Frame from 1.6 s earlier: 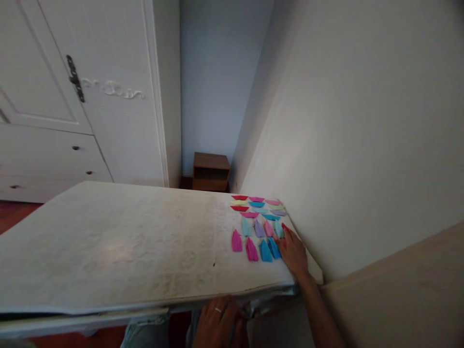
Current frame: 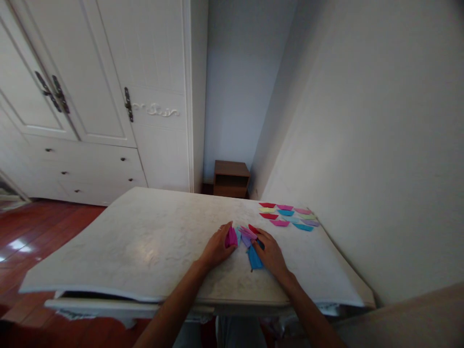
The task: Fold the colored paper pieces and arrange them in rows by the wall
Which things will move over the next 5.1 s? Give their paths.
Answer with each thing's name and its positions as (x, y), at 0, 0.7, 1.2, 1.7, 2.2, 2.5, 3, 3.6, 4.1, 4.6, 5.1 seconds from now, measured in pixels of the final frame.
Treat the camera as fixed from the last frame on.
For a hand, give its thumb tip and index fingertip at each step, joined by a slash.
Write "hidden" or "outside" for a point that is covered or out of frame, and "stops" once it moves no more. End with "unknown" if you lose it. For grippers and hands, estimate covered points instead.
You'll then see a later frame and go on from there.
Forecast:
magenta paper boat: (229, 238) (207, 226) (175, 248) (173, 250) hidden hidden hidden (160, 242) (159, 244) (160, 246) hidden
magenta paper boat: (233, 236) (209, 223) (185, 236) stops
red paper boat: (267, 205) (267, 205) (267, 205) (267, 205) (267, 205) (267, 205) (267, 205) (263, 204) (259, 215) (246, 211) (185, 217)
red paper boat: (269, 216) (269, 216) (269, 216) (269, 216) (269, 216) (269, 216) (269, 216) hidden hidden (250, 217) (169, 245)
yellow paper boat: (268, 210) (268, 210) (268, 210) (268, 210) (268, 210) (268, 210) (268, 210) (264, 210) (258, 210) (252, 210) (186, 214)
pink paper boat: (248, 233) (231, 220) (200, 214) (183, 226) (183, 226) (180, 225) (198, 215) stops
light teal paper boat: hidden hidden (203, 221) (201, 221) (213, 221) stops
light teal paper boat: (239, 235) (229, 237) stops
left hand: (233, 246)/(233, 222) (212, 227)/(199, 213) (178, 227)/(168, 219) (172, 234)/(172, 221) (175, 243)/(184, 221) (160, 238)/(166, 220) (152, 231)/(154, 223) (153, 231)/(155, 225) (151, 232)/(154, 226) (151, 232)/(157, 227) (156, 233)/(161, 228)
right hand: (253, 240)/(250, 231) (238, 224)/(237, 226) (209, 214)/(211, 219) (203, 208)/(209, 216) (217, 214)/(217, 216) (190, 229)/(184, 227) (212, 211)/(210, 211) (263, 217)/(261, 203) (261, 217)/(255, 211) (248, 212)/(245, 209) (182, 219)/(182, 217)

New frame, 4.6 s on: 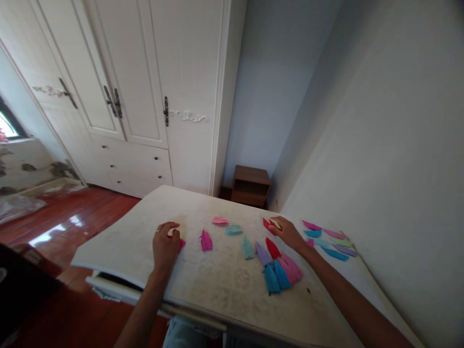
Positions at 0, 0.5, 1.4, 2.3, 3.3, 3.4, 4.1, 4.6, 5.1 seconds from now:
magenta paper boat: (181, 245) hidden hidden (160, 246) stops
red paper boat: (267, 223) (205, 221) (217, 234) (217, 234) (214, 231) (215, 231) (188, 222) stops
red paper boat: (271, 230) (187, 246) (182, 251) (172, 248) stops
red paper boat: (273, 248) (273, 248) (273, 248) (273, 248) (267, 244) (263, 239) (231, 221) (225, 217) (225, 217)
yellow paper boat: (274, 223) (207, 218) (252, 231) (254, 245) (221, 236) (222, 234) (209, 235) (194, 226) (194, 226)
light teal paper boat: (233, 230) (233, 230) (233, 230) (233, 230) (233, 230) (233, 230) (221, 221) (216, 214) (216, 214)
light teal paper boat: (248, 248) (248, 248) (248, 248) (248, 248) (211, 243) (211, 243) (199, 247) (189, 243) (189, 243)
blue paper boat: (271, 279) (271, 279) (271, 279) (271, 279) (257, 271) (251, 265) (216, 241) (200, 234) (200, 234)
blue paper boat: (281, 276) (281, 276) (281, 276) (281, 276) (263, 262) (261, 261) (232, 249) (213, 242) (213, 242)
pink paper boat: (287, 270) (287, 270) (287, 270) (287, 270) (274, 258) (270, 253) (238, 243) (218, 237) (218, 237)
pink paper boat: (294, 268) (294, 268) (294, 268) (294, 268) (284, 257) (279, 252) (240, 231) (225, 226) (225, 226)
left hand: (174, 230)/(179, 226) (178, 232)/(183, 228) (179, 230)/(183, 228) (233, 252)/(237, 241) (235, 261)/(240, 241) (231, 258)/(236, 241) (201, 241)/(206, 236) (214, 248)/(220, 244) (222, 248)/(225, 248)
right hand: (269, 225)/(266, 221) (203, 222)/(203, 220) (245, 221)/(244, 221) (308, 251)/(304, 243) (262, 279)/(261, 256) (256, 271)/(255, 252) (217, 248)/(219, 230) (234, 241)/(233, 225) (321, 230)/(326, 225)

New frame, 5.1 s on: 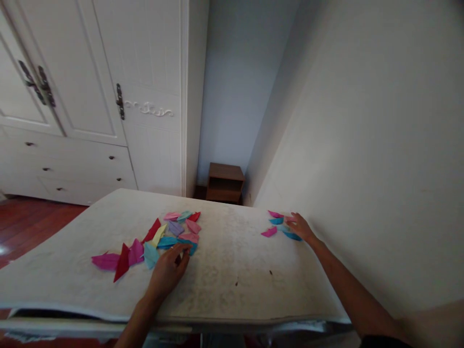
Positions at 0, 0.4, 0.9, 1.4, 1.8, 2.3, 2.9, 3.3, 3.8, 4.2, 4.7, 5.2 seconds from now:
magenta paper boat: (269, 232) (264, 231) (214, 242) (195, 253) (162, 266) (156, 261) stops
magenta paper boat: (276, 215) (263, 217) (248, 239) (225, 272) (219, 248) (214, 225) (190, 239) (194, 238) stops
blue paper boat: (276, 221) (257, 232) (223, 251) (205, 258) (165, 274) (155, 276) (143, 278) stops
blue paper boat: (291, 235) (291, 235) (291, 235) (291, 235) (291, 235) (291, 235) (291, 235) (291, 235) (288, 238) (259, 250) (217, 256) (217, 264)
lavender paper boat: (301, 232) (301, 232) (301, 232) (301, 232) (301, 232) (301, 232) (301, 232) (301, 232) (277, 239) (254, 245) (210, 254) (209, 259)
light green paper boat: (298, 227) (298, 227) (298, 227) (298, 227) (298, 227) (298, 227) (298, 227) (298, 227) (273, 234) (249, 242) (205, 251) (197, 261)
left hand: (188, 250)/(191, 249) (185, 250)/(187, 247) (197, 258)/(202, 253) (205, 282)/(211, 266) (165, 289)/(173, 277) (145, 290)/(162, 271) (143, 287)/(157, 269) (143, 283)/(152, 269) (216, 278)/(226, 274) (218, 280)/(225, 275) (207, 275)/(209, 257) (198, 274)/(204, 270)
right hand: (283, 219)/(287, 213) (260, 227)/(261, 217) (217, 260)/(215, 238) (223, 267)/(218, 253) (221, 234)/(215, 225) (210, 226)/(206, 220) (188, 231)/(184, 225) (249, 224)/(246, 216) (286, 234)/(290, 228) (253, 249)/(251, 238) (208, 265)/(204, 250) (218, 269)/(213, 257)

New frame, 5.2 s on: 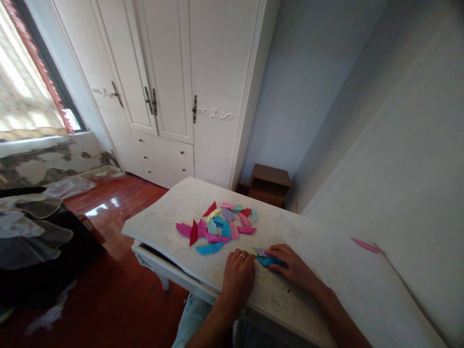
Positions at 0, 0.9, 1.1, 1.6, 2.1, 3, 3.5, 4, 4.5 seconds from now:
blue paper boat: (270, 261) (262, 240) (261, 243) (259, 248) (259, 250) (260, 251) (259, 239) (241, 211) (255, 207)
lavender paper boat: (261, 253) (254, 237) (250, 239) (245, 244) (245, 251) (245, 252) (245, 237) (230, 214) (229, 213)
light green paper boat: (250, 251) (234, 237) (202, 209) (209, 213) (217, 216) (214, 216) stops
left hand: (250, 263)/(256, 262) (227, 247)/(231, 243) (195, 216)/(197, 212) (205, 210)/(214, 208) (208, 217)/(216, 217) (211, 228)/(217, 217) (206, 229)/(213, 224) (223, 263)/(231, 265) (223, 263)/(230, 264)
right hand: (269, 266)/(263, 253) (261, 245)/(261, 239) (257, 246)/(258, 243) (256, 251)/(254, 246) (256, 253)/(254, 249) (257, 253)/(254, 249) (256, 242)/(254, 239) (238, 214)/(238, 212) (252, 210)/(252, 210)

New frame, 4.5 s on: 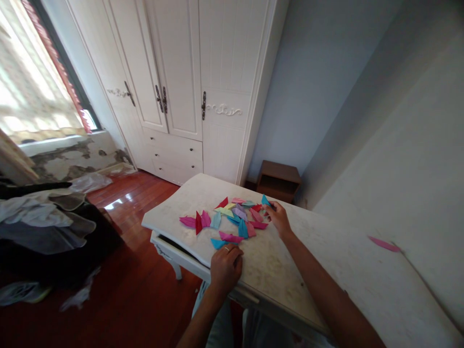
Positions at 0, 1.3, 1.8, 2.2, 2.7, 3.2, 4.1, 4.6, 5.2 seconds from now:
red paper boat: (257, 208) (257, 208) (257, 208) (257, 208) (257, 208) (243, 206) stops
yellow paper boat: (229, 207) (229, 207) (229, 207) (229, 207) (229, 207) (226, 206) hidden hidden (223, 217)
light teal paper boat: (215, 220) (215, 220) (215, 220) (215, 220) (215, 220) (229, 227) (234, 233) stops
blue paper boat: (243, 229) (243, 229) (243, 229) (243, 229) (243, 229) (243, 231) (249, 232) stops
blue paper boat: (268, 202) (243, 195) stops
light green paper boat: (224, 212) (224, 212) (224, 212) (224, 212) (224, 212) (230, 213) (231, 219) (242, 208) (278, 203)
pink paper boat: (385, 245) hidden (347, 240) (284, 222) (273, 222) stops
left hand: (237, 255)/(243, 256) (238, 252)/(242, 253) (238, 252)/(242, 254) (237, 253)/(242, 255) (202, 231)/(201, 225) (225, 225)/(219, 210) (228, 222)/(229, 211) (221, 212)/(225, 206) (207, 205)/(206, 198)
right hand: (264, 205)/(264, 205) (360, 232)/(354, 220) (347, 243)/(344, 243) (286, 229)/(281, 223) (268, 219)/(266, 212) (238, 217)/(240, 206) (236, 226)/(234, 215) (246, 213)/(247, 207) (283, 207)/(285, 204)

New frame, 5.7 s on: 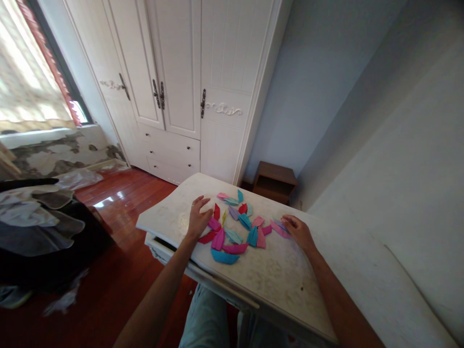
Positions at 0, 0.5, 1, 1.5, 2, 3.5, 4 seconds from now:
left hand: (210, 209)/(210, 201) (228, 227)/(227, 216) (233, 233)/(232, 219) (244, 243)/(246, 232) (239, 232)/(239, 229) (219, 229)/(211, 210) (235, 213)/(232, 201)
right hand: (282, 220)/(281, 217) (253, 245)/(253, 225) (248, 249)/(251, 234) (260, 230)/(262, 218) (295, 219)/(295, 217) (247, 223)/(246, 212) (237, 224)/(239, 214)

